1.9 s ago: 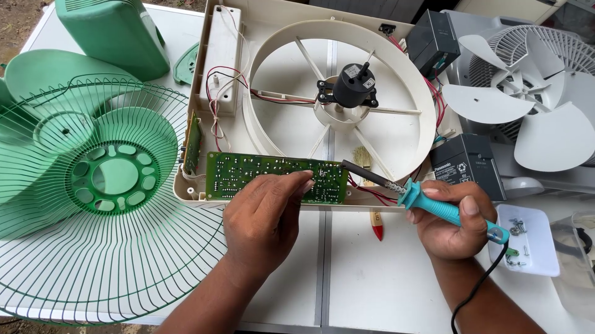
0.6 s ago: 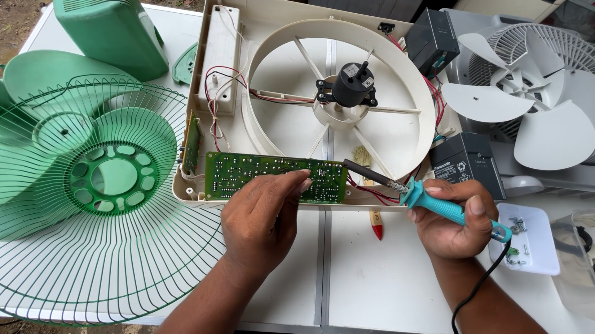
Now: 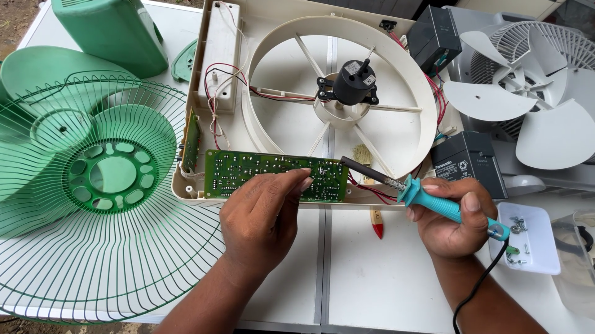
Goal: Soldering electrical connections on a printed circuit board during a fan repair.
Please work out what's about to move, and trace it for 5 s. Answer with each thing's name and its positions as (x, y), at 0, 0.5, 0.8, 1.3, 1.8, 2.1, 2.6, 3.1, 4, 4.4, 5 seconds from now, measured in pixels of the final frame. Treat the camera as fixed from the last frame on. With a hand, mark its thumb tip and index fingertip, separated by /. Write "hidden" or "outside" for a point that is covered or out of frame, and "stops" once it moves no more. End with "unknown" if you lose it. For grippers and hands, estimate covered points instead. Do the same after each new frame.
right hand: (467, 196)/(430, 196) (471, 197)/(433, 195) (477, 195)/(438, 195) (468, 195)/(432, 196) (479, 195)/(440, 194) (476, 196)/(438, 195) (473, 197)/(436, 195) (474, 198)/(437, 198) (474, 198)/(436, 198) (474, 198)/(435, 197) (468, 197)/(431, 198)

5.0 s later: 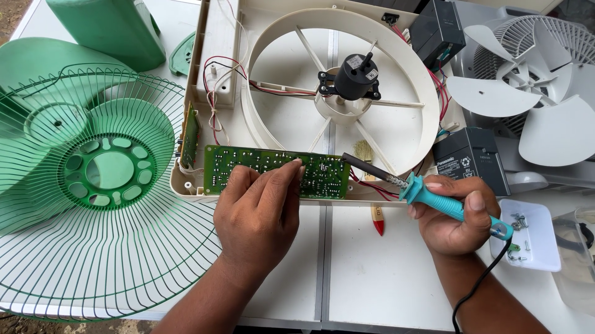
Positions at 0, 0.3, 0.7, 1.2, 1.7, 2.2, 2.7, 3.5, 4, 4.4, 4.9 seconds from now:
turquoise soldering iron: (421, 193) (420, 192) (420, 192) (420, 192) (419, 193) (424, 190) (424, 192) (422, 194) (420, 201) (416, 205) (410, 201)
left hand: (297, 168)/(297, 163) (297, 168)/(297, 163) (297, 169)/(297, 163) (294, 169)/(296, 163) (294, 170)/(294, 162) (290, 169)/(292, 161) (290, 170)/(292, 163) (290, 172)/(292, 172) (278, 172)/(281, 169) (283, 172)/(286, 170) (283, 170)/(288, 170)
right hand: (471, 194)/(433, 195) (466, 194)/(432, 195) (462, 191)/(432, 194) (462, 192)/(432, 195) (462, 193)/(431, 194) (474, 191)/(438, 192) (474, 193)/(438, 194) (471, 196)/(435, 196) (468, 203)/(433, 201) (465, 213)/(429, 204) (458, 209)/(424, 200)

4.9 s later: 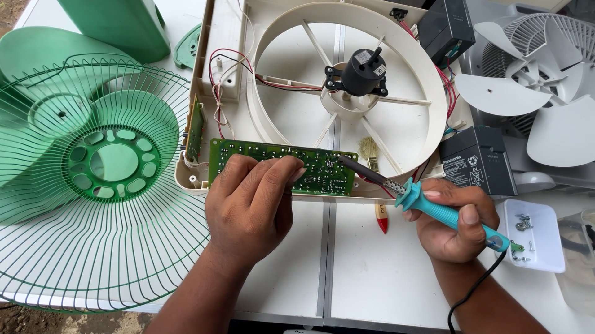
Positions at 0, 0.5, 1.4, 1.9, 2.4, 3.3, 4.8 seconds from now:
turquoise soldering iron: (417, 199) (407, 203) (399, 209) (400, 208) (416, 203) (423, 209) (418, 204)
left hand: (291, 165)/(295, 165) (291, 166)/(294, 166) (293, 166)/(297, 167) (292, 168)/(297, 168) (303, 176)/(310, 174) (304, 175)/(311, 174) (285, 173)/(300, 176)
right hand: (466, 208)/(431, 199) (452, 215)/(420, 204) (430, 221)/(410, 212) (433, 220)/(412, 209) (461, 210)/(428, 202) (470, 207)/(437, 207) (459, 200)/(428, 201)

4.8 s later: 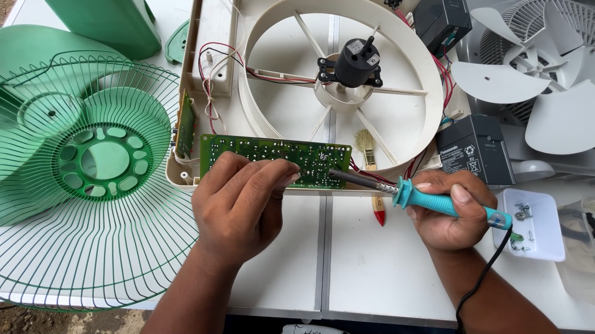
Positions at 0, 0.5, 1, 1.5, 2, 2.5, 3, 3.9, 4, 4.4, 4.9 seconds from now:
left hand: (273, 168)/(290, 171) (285, 166)/(295, 171) (291, 168)/(302, 168) (289, 168)/(302, 169) (295, 164)/(298, 167) (289, 162)/(291, 164) (270, 158)/(285, 166) (282, 162)/(288, 165) stops
right hand: (454, 191)/(423, 193) (471, 188)/(436, 194) (463, 191)/(431, 194) (458, 195)/(428, 197) (460, 184)/(431, 192) (460, 186)/(431, 192) (465, 185)/(435, 193) (466, 186)/(433, 192) (464, 186)/(432, 193) stops

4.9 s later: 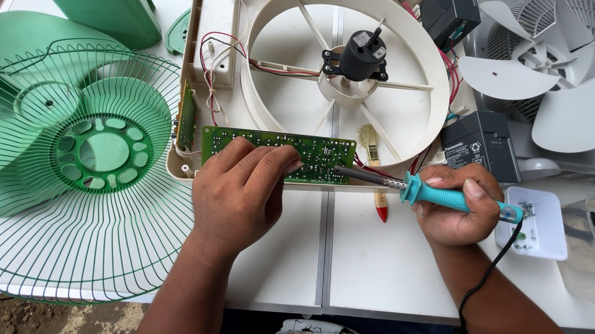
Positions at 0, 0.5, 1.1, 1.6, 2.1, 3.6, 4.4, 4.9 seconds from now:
turquoise soldering iron: (420, 190) (411, 193) (410, 190) (408, 190) (413, 183) (401, 193) (395, 197) (394, 196)
left hand: (283, 154)/(292, 158) (284, 154)/(291, 157) (280, 151)/(290, 156) (256, 142)/(263, 146) (262, 144)/(271, 147) (268, 148)/(276, 152) (268, 147)/(276, 151) (258, 142)/(267, 148)
right hand: (468, 185)/(436, 190) (454, 186)/(424, 190) (452, 179)/(422, 186) (450, 180)/(421, 186) (465, 186)/(430, 184) (444, 198)/(417, 190) (427, 204)/(411, 199) (430, 205)/(411, 197)

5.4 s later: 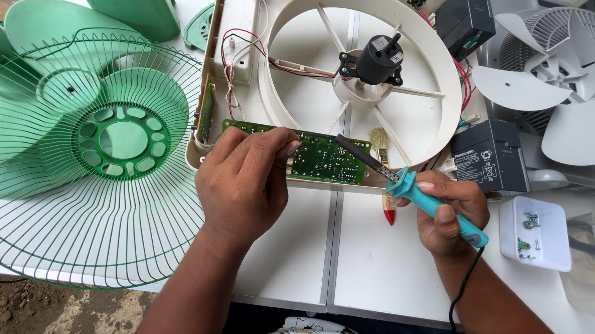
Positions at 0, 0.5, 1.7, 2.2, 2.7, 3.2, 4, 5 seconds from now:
turquoise soldering iron: (410, 189) (403, 190) (403, 190) (398, 188) (400, 188) (393, 185) (409, 184) (406, 185)
right hand: (444, 208)/(426, 191) (433, 205)/(420, 193) (432, 204)/(417, 195) (432, 211)/(413, 189) (431, 206)/(414, 189) (423, 221)/(410, 187) (449, 203)/(424, 183) (433, 192)/(420, 188)

